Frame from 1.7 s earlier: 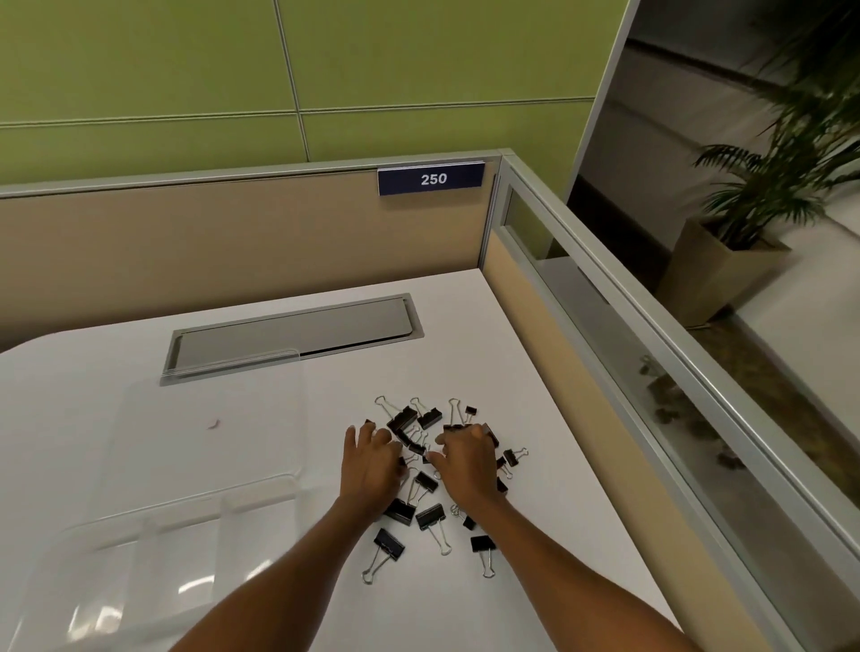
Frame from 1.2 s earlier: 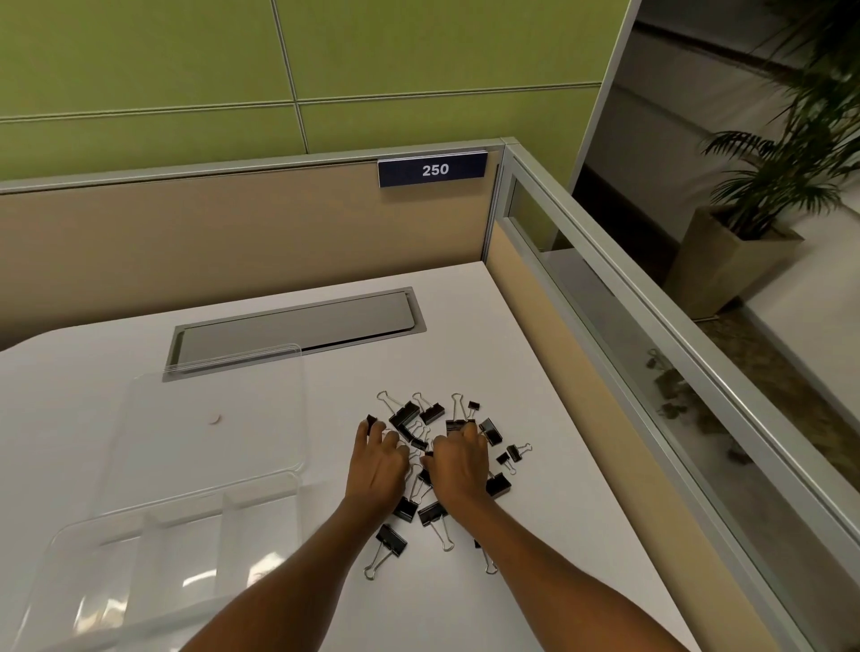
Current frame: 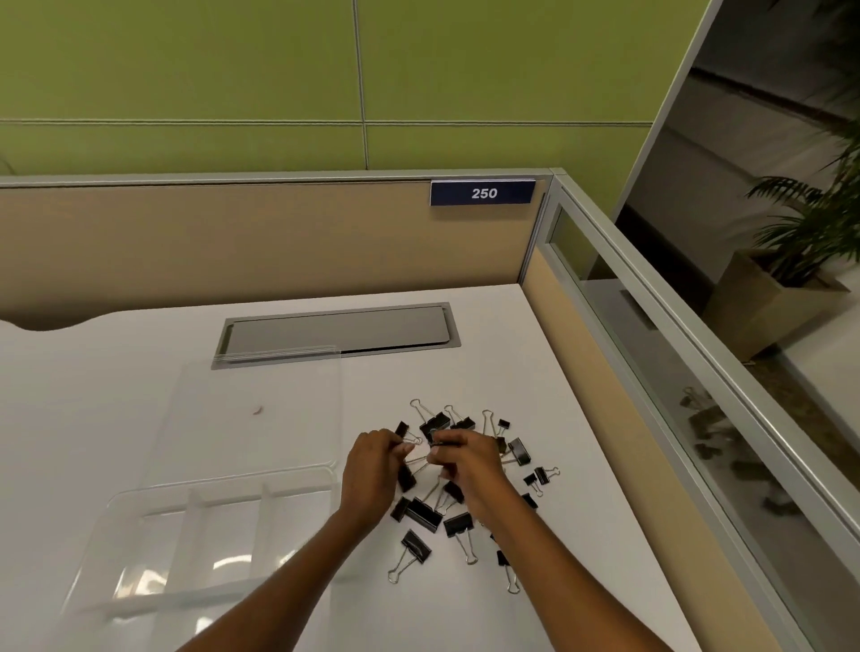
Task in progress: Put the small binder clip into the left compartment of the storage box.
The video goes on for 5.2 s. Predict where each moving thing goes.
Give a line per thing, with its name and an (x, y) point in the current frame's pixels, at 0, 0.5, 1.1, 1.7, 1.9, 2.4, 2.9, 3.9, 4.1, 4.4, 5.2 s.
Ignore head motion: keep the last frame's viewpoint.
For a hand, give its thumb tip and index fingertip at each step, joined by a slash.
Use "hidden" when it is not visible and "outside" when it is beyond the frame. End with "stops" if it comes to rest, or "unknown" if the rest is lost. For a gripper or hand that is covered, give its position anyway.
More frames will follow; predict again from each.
small black binder clip: (407, 449) (256, 480) (114, 535) (128, 568) stops
small black binder clip: (434, 454) (294, 472) (149, 531) (165, 528) (153, 547) stops
small black binder clip: (489, 509) (489, 509) (489, 509) (489, 509) (489, 509) (489, 509) (489, 509) (489, 509) (482, 503) (470, 493) (435, 464)
small black binder clip: (531, 480) (531, 480) (531, 480) (531, 480) (531, 480) (531, 480) (531, 480) (531, 480) (531, 480) (521, 475) (492, 460)
left hand: (409, 441)/(404, 452) (252, 485)/(249, 493) (84, 557)/(83, 568) (101, 544)/(104, 546) (107, 541)/(112, 538) (230, 512)/(239, 514) (414, 502)/(418, 494) (489, 511)/(490, 492) (492, 513)/(489, 500) (473, 524)/(477, 520) (437, 461)/(441, 460)
right hand: (431, 456)/(433, 437) (275, 494)/(279, 482) (118, 554)/(113, 552) (138, 539)/(148, 537) (144, 535)/(155, 526) (265, 508)/(256, 496) (454, 513)/(443, 501) (550, 502)/(547, 484) (544, 489)/(540, 468) (536, 481)/(534, 470) (486, 464)/(487, 454)

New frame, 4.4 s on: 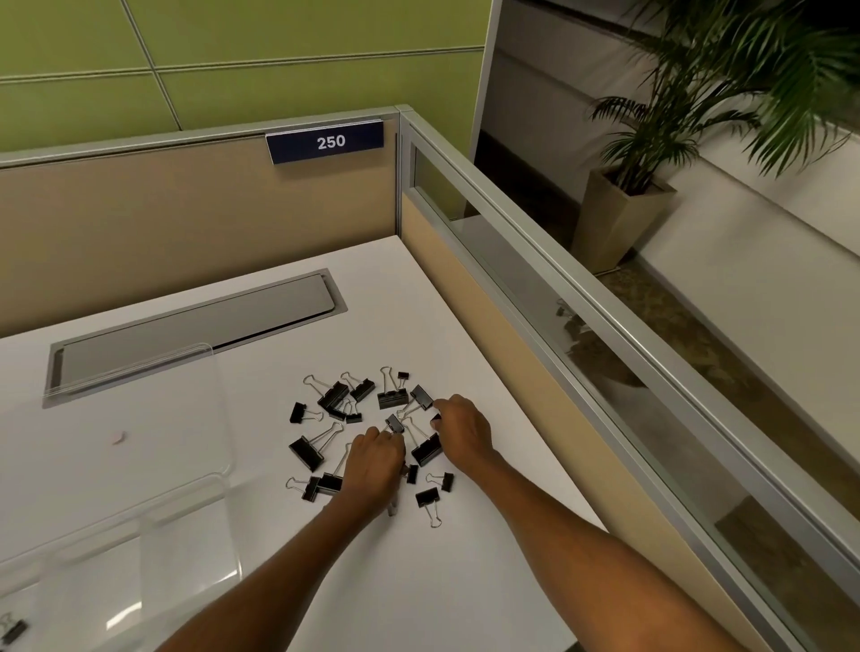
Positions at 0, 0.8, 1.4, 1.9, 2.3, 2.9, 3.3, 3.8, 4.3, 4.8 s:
small black binder clip: (378, 451) (332, 434) (118, 521) outside outside outside stops
small black binder clip: (426, 417) (393, 413) (185, 490) (20, 595) outside (26, 607) (21, 637) outside stops
left hand: (390, 478)/(392, 473) (332, 430)/(336, 429) (109, 519)/(117, 516) outside outside outside (30, 582)/(34, 565) (220, 485)/(224, 474) (332, 427)/(335, 422) (381, 375)/(375, 369)
right hand: (442, 420)/(439, 410) (386, 419)/(387, 409) (170, 494)/(172, 486) outside/(4, 594) outside outside/(1, 603) (68, 570)/(79, 551) (262, 478)/(271, 465) (392, 432)/(391, 427) (420, 378)/(422, 373)

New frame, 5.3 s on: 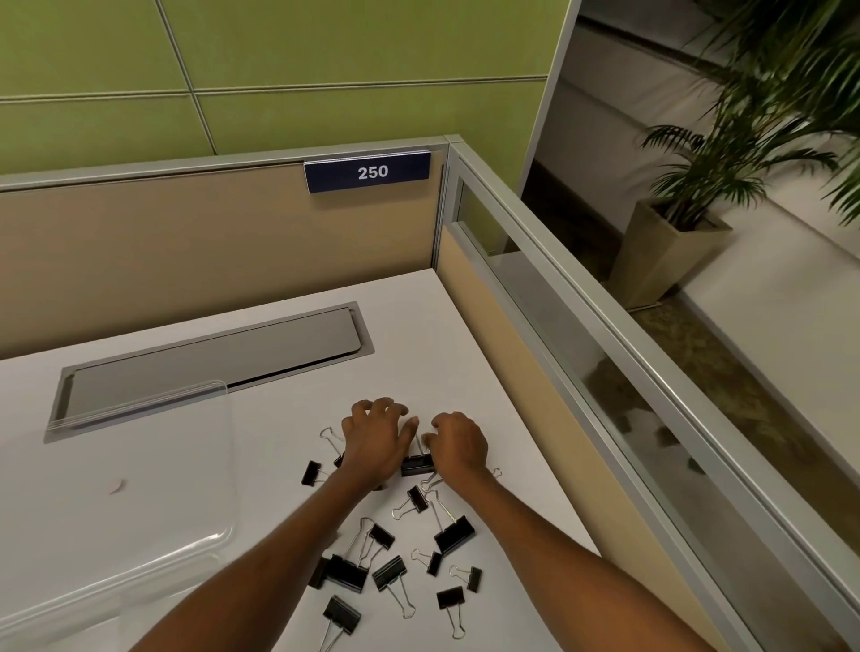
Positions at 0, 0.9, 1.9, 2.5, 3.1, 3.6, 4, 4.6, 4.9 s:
small black binder clip: (422, 436) (410, 432) (43, 645) outside outside stops
left hand: (414, 416)/(404, 410) (347, 441)/(327, 409) outside outside outside outside/(75, 591) (222, 611)/(230, 538) (357, 584)/(349, 523) (407, 572)/(400, 519)
right hand: (430, 430)/(436, 425) (413, 431)/(415, 423) outside outside outside (106, 625)/(127, 605) (276, 587)/(281, 589) (451, 583)/(446, 570) (483, 583)/(481, 564)

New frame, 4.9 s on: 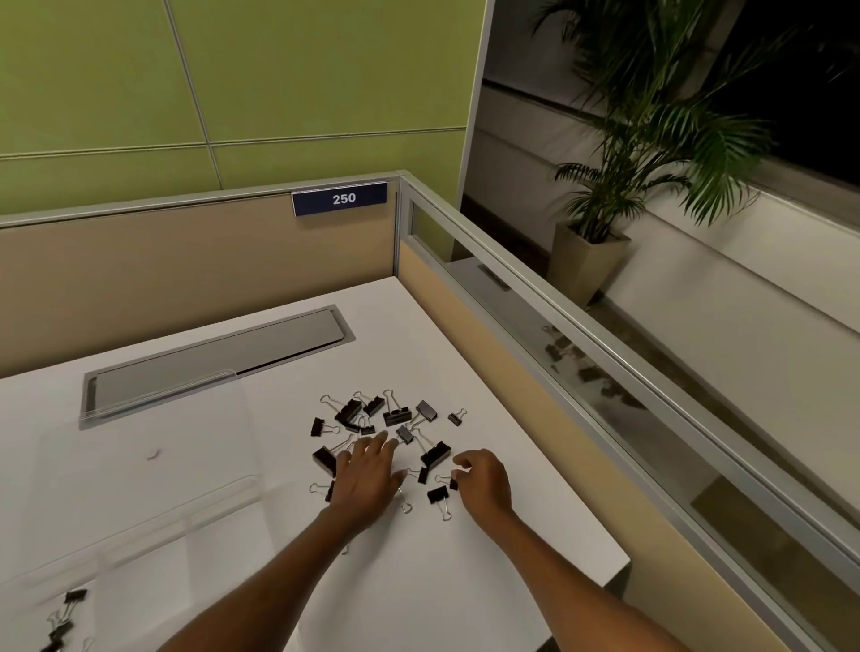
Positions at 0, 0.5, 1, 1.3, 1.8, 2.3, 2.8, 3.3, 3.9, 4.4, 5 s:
medium black binder clip: (423, 475) (423, 475) (425, 472) (426, 472) (398, 463) (270, 497) (105, 610) outside outside outside hidden
medium black binder clip: (454, 481) (454, 481) (455, 478) (461, 476) (428, 456) (301, 478) (146, 582) outside outside outside hidden
left hand: (404, 467)/(395, 437) (424, 476)/(418, 463) (427, 484)/(418, 474) (425, 477)/(422, 466) (404, 457)/(401, 453) (273, 486)/(279, 487) (108, 594)/(109, 585) outside outside outside (128, 639)/(124, 616)
right hand: (460, 473)/(457, 463) (456, 480)/(459, 463) (454, 481)/(455, 471) (459, 482)/(461, 471) (424, 462)/(425, 455) (303, 483)/(304, 482) (151, 586)/(155, 586) outside outside outside (134, 602)/(150, 578)

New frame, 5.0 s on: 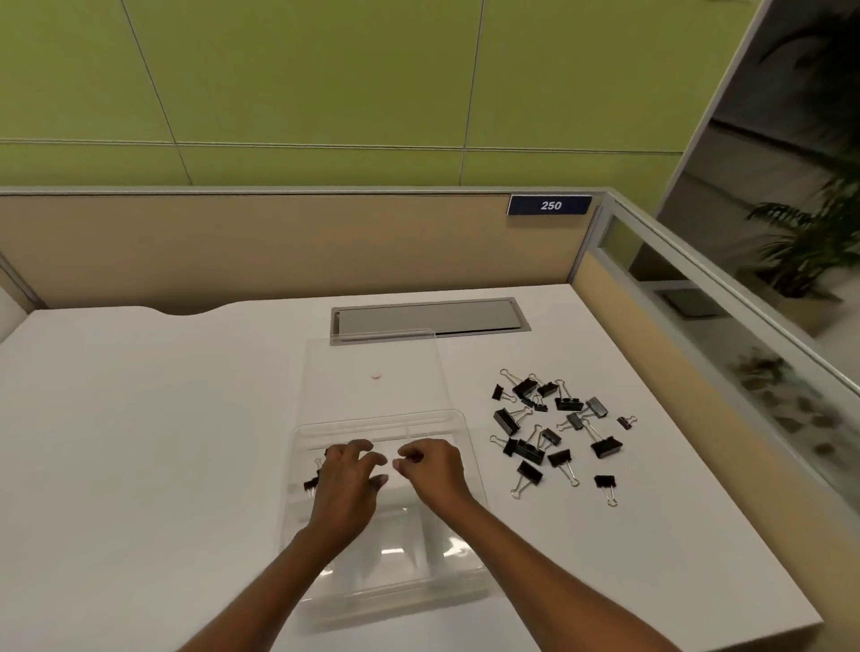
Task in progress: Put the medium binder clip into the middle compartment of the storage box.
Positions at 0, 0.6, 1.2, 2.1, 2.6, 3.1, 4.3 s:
left hand: (379, 488)/(381, 470) (496, 433)/(496, 418) (536, 406)/(535, 390) (534, 396)/(516, 405) (532, 399)/(522, 405) (526, 407)/(520, 404) (525, 384)/(524, 389)
right hand: (395, 461)/(400, 452) (526, 427)/(528, 423) (589, 418)/(586, 417) (548, 396)/(554, 402) (550, 410)/(551, 411) (544, 413)/(548, 408) (539, 399)/(540, 394)

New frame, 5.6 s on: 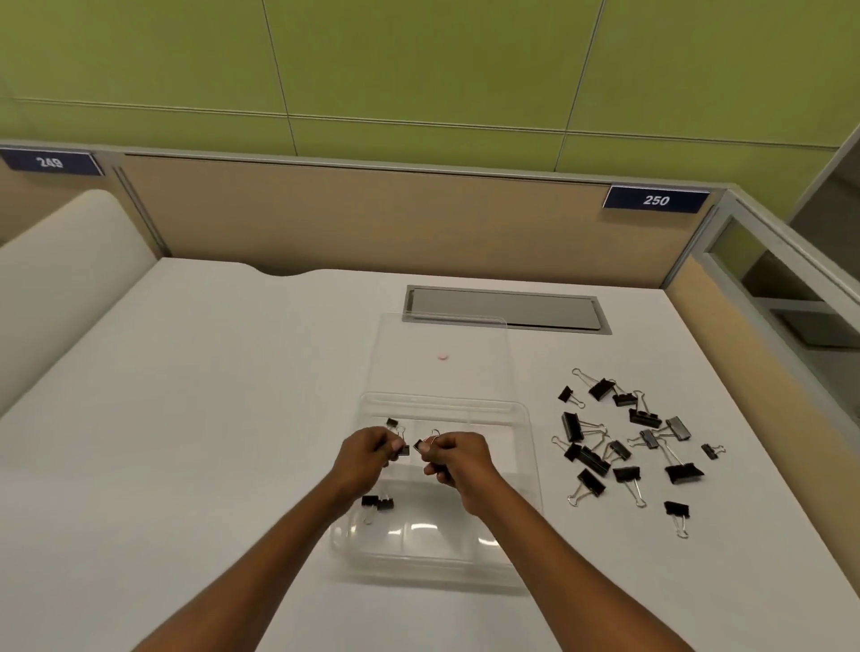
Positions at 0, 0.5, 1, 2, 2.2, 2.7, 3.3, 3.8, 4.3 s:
medium black binder clip: (403, 449) (366, 486) (368, 504) hidden hidden hidden hidden hidden hidden
medium black binder clip: (422, 446) (383, 488) hidden hidden hidden hidden hidden hidden hidden
small black binder clip: (709, 452) (709, 452) (709, 452) (709, 452) (709, 452) (709, 452) hidden hidden (679, 423)
left hand: (398, 442)/(404, 452) (367, 483)/(361, 482) (385, 467)/(386, 465) (607, 412)/(598, 406) (640, 415)/(627, 403) (689, 417)/(670, 406) (693, 411)/(682, 393) (676, 405)/(667, 387) (666, 403)/(651, 391)
right hand: (417, 449)/(424, 455) (375, 491)/(390, 475) (397, 479)/(409, 459) (617, 429)/(624, 426) (657, 432)/(659, 432) (725, 452)/(734, 461) (705, 436)/(725, 449) (704, 447)/(713, 442) (682, 421)/(687, 407)

